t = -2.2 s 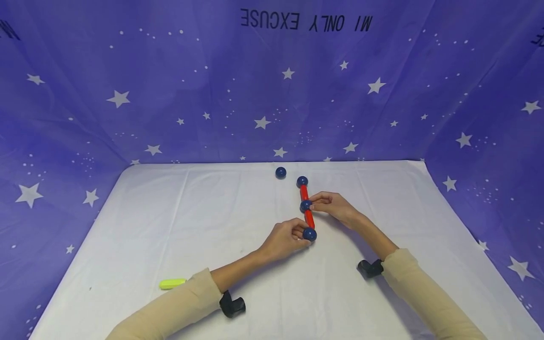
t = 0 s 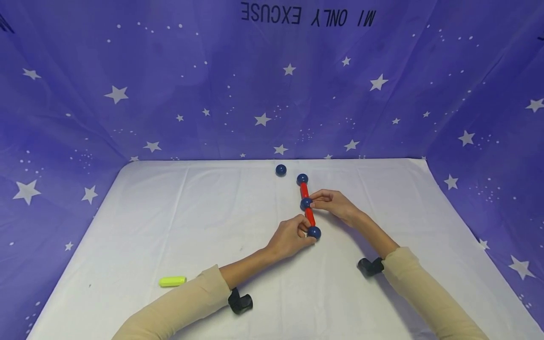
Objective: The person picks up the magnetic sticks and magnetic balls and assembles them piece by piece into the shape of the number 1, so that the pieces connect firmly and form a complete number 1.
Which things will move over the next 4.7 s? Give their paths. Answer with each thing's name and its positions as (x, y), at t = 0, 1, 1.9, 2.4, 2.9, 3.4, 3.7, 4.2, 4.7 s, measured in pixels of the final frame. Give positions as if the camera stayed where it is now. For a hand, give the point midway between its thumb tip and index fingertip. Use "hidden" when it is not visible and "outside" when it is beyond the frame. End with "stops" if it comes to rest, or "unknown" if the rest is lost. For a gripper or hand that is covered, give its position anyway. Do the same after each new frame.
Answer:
yellow magnetic stick: (173, 281) (173, 281) (173, 281) (173, 281) (171, 283) (181, 273) (202, 262) (235, 253) (266, 247)
left hand: (312, 236) (306, 235) (226, 230) (187, 262) (175, 282) (181, 278) (199, 267) (233, 256) (265, 251)

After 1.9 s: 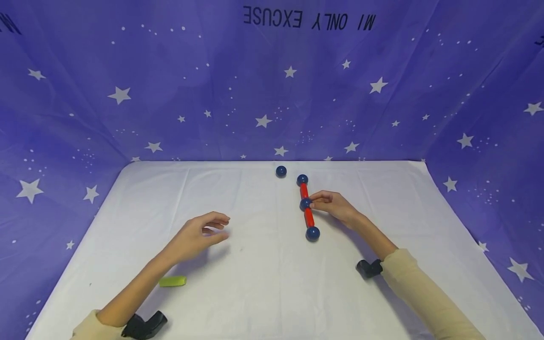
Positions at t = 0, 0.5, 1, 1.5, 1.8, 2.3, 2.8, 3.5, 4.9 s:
yellow magnetic stick: (173, 281) (173, 281) (171, 283) (181, 272) (202, 262) (235, 253) (266, 247) (295, 250) (313, 250)
left hand: (227, 230) (187, 262) (175, 281) (181, 277) (199, 267) (234, 256) (265, 251) (295, 252) (314, 255)

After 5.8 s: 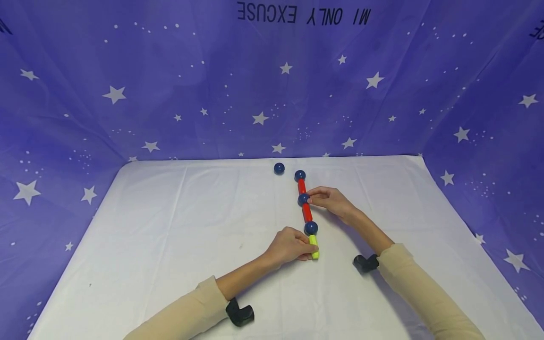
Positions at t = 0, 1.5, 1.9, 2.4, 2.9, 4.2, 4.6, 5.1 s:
dark blue magnetic ball: (279, 168) (279, 168) (279, 168) (279, 168) (279, 168) (279, 168) (279, 174) (282, 188)
left hand: (314, 252) (301, 230) (288, 205) (282, 183) (278, 168) (279, 166) (278, 173) (281, 188)

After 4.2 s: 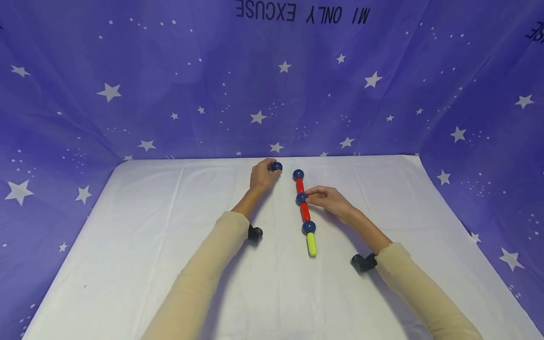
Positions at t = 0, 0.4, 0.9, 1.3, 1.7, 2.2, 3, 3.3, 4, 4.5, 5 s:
dark blue magnetic ball: (277, 167) (277, 173) (280, 188) (287, 205) (290, 216) (292, 226) (293, 240) (293, 243) (296, 247) (297, 250) (303, 255)
left hand: (277, 166) (276, 172) (279, 188) (286, 206) (290, 217) (293, 228) (293, 242) (294, 246) (296, 251) (298, 254) (303, 260)
right hand: (304, 198) (304, 198) (304, 198) (304, 199) (304, 198) (309, 204) (317, 227) (316, 233) (309, 243) stops

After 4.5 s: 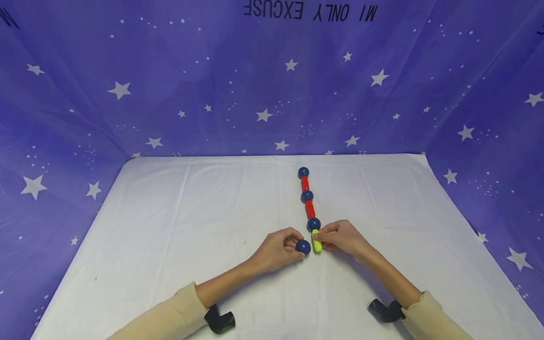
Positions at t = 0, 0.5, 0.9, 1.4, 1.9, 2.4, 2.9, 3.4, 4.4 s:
dark blue magnetic ball: (314, 225) (313, 223) (312, 221) (311, 221) (311, 220) (311, 217) (309, 215) (303, 213) (290, 211)
yellow magnetic stick: (316, 241) (316, 238) (314, 237) (314, 236) (314, 235) (313, 232) (311, 229) (305, 227) (292, 226)
dark blue magnetic ball: (303, 247) (308, 252) (311, 254) (315, 254) (316, 253) (317, 250) (314, 247) (308, 244) (295, 243)
dark blue magnetic ball: (303, 173) (303, 171) (302, 170) (302, 170) (302, 169) (301, 167) (299, 166) (294, 164) (282, 163)
red magnetic stick: (305, 183) (305, 182) (304, 182) (304, 180) (304, 180) (302, 178) (301, 177) (295, 174) (283, 174)
dark blue magnetic ball: (307, 195) (306, 195) (306, 194) (305, 193) (305, 193) (304, 191) (302, 188) (297, 187) (284, 185)
red magnetic stick: (310, 209) (310, 207) (308, 206) (308, 206) (308, 205) (307, 203) (305, 200) (299, 199) (287, 197)
left hand: (303, 251) (308, 257) (310, 258) (314, 258) (315, 256) (314, 252) (312, 249) (306, 246) (292, 244)
right hand: (314, 240) (314, 238) (312, 236) (312, 235) (312, 235) (314, 231) (311, 228) (306, 226) (292, 224)

